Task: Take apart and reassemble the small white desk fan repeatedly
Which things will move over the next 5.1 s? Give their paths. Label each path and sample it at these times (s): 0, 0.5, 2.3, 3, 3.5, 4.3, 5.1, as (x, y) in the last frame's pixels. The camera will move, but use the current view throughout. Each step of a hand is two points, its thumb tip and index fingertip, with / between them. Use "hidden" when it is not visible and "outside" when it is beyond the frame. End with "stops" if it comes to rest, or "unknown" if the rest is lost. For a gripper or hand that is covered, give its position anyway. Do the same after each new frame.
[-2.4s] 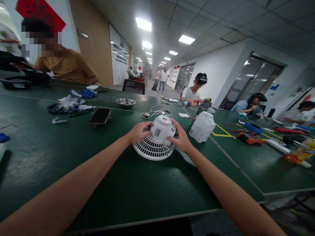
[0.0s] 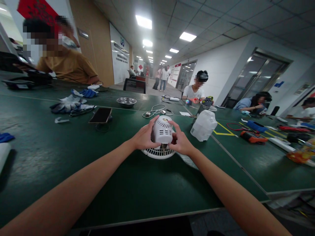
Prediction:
white round fan grille with motor: (158, 150) (159, 150) (159, 130) (155, 129) stops
small white vented motor cover: (162, 130) (163, 130) (175, 131) (184, 130) (184, 130) hidden hidden
large white plastic fan housing: (204, 125) (204, 125) (204, 125) (206, 125) (202, 121) (195, 117) (206, 121)
left hand: (161, 144)/(159, 115) (159, 145)/(157, 116) (150, 124)/(148, 126) (147, 125)/(145, 127) stops
right hand: (168, 145)/(168, 121) (167, 146)/(168, 123) (176, 128)/(178, 121) (204, 123)/(214, 115) (196, 127)/(207, 125) (191, 124)/(202, 120) (208, 121)/(218, 119)

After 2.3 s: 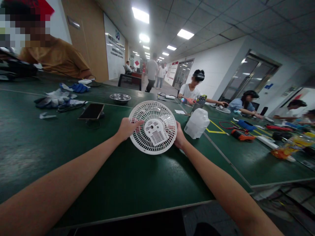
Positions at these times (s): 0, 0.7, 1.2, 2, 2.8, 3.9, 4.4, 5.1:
small white vented motor cover: (168, 128) (178, 127) (178, 127) hidden hidden (170, 123) (167, 122) (167, 122)
large white plastic fan housing: (197, 123) (198, 123) (195, 119) (188, 115) (199, 120) (197, 122) stops
left hand: (143, 122)/(141, 123) (140, 123)/(138, 125) (140, 123)/(139, 124) (140, 122)/(139, 124) (140, 123)/(139, 123) (140, 122)/(139, 124) (140, 122)/(139, 123) (137, 117)/(137, 123)
right hand: (170, 125)/(171, 119) (197, 121)/(207, 114) (189, 125)/(200, 123) (184, 122)/(195, 118) (201, 119)/(211, 117) (169, 131)/(176, 126) (162, 128)/(157, 132) (161, 129)/(155, 129)

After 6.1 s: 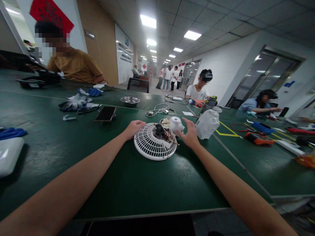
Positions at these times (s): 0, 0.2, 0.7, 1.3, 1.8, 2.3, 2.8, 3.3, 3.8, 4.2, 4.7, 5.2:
white round fan grille with motor: (156, 141) (155, 141) (155, 141) (155, 141) (155, 141) (155, 141) (155, 141) (156, 144) (156, 147) (156, 147) (157, 147) (159, 146)
small white vented motor cover: (176, 125) (176, 125) (185, 122) (185, 121) (185, 121) (185, 121) (179, 119) (164, 128) (163, 128) (163, 128) stops
left hand: (147, 123)/(146, 125) (147, 123)/(146, 125) (147, 123)/(146, 125) (147, 123)/(146, 125) (147, 123)/(146, 125) (147, 124)/(146, 125) (147, 124)/(146, 125) (152, 130)/(158, 124) (158, 137)/(160, 127) (159, 138)/(159, 127) (160, 138)/(160, 126) (160, 136)/(162, 121)
right hand: (177, 131)/(182, 119) (177, 134)/(182, 120) (192, 125)/(185, 125) (192, 125)/(185, 125) (192, 124)/(185, 125) (192, 124)/(185, 125) (184, 127)/(187, 117) (173, 137)/(174, 120) (169, 139)/(173, 121) (169, 139)/(173, 121) (169, 139)/(173, 121) (169, 139)/(175, 121)

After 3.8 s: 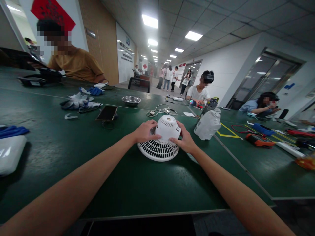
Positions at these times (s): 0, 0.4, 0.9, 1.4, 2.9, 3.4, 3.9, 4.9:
white round fan grille with motor: (158, 147) (158, 147) (159, 147) (161, 146) (162, 140) (161, 140) (162, 139) (166, 125)
left hand: (160, 137)/(161, 127) (161, 138)/(161, 127) (162, 138)/(162, 126) (162, 136)/(164, 122) (153, 124)/(154, 121) (151, 125)/(151, 123) (152, 125)/(152, 123) (147, 117)/(150, 117)
right hand: (171, 139)/(175, 121) (171, 139)/(175, 121) (171, 139)/(175, 122) (171, 139)/(178, 121) (176, 137)/(181, 120) (174, 139)/(180, 121) (175, 131)/(175, 118) unknown

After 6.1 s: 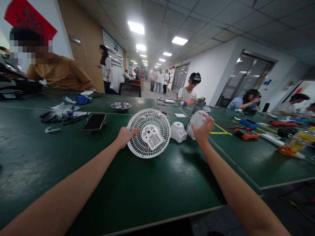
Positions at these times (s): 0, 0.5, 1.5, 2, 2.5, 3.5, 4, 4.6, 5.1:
white round fan grille with motor: (149, 133) (149, 134) (149, 134) (149, 133) (149, 134) (147, 132) (145, 131) (150, 141) (150, 143)
small white vented motor cover: (178, 132) (178, 132) hidden hidden hidden (171, 129) stops
left hand: (140, 129)/(139, 130) (140, 128)/(139, 130) (140, 128)/(139, 130) (140, 129)/(138, 130) (139, 129)/(138, 130) (133, 125)/(136, 127) (127, 121)/(131, 125) (133, 123)/(138, 131) (140, 129)/(139, 131)
right hand: (193, 124)/(202, 115) (192, 128)/(204, 125) (190, 126)/(200, 121) (193, 123)/(203, 117) (194, 123)/(206, 115) (170, 136)/(176, 127) (159, 134)/(151, 139) (161, 140)/(163, 130) (170, 135)/(173, 124)

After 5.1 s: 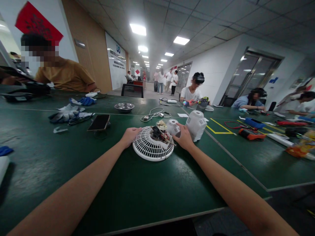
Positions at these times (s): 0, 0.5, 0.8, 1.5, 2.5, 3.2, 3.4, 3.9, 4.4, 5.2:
white round fan grille with motor: (153, 143) (153, 143) (153, 143) (152, 149) (153, 151) (154, 149) (155, 150) (155, 150) (155, 150) (154, 141)
small white vented motor cover: (173, 128) (169, 124) (166, 121) (159, 130) (158, 132) (157, 132) (157, 131) (156, 131) (156, 132) (160, 129)
left hand: (143, 129)/(142, 131) (143, 129)/(142, 129) (143, 129)/(142, 130) (151, 135)/(154, 130) (155, 142)/(155, 130) (154, 140)/(153, 120) (156, 145)/(153, 118) (156, 145)/(156, 118) (155, 145)/(155, 119) (146, 131)/(144, 121)

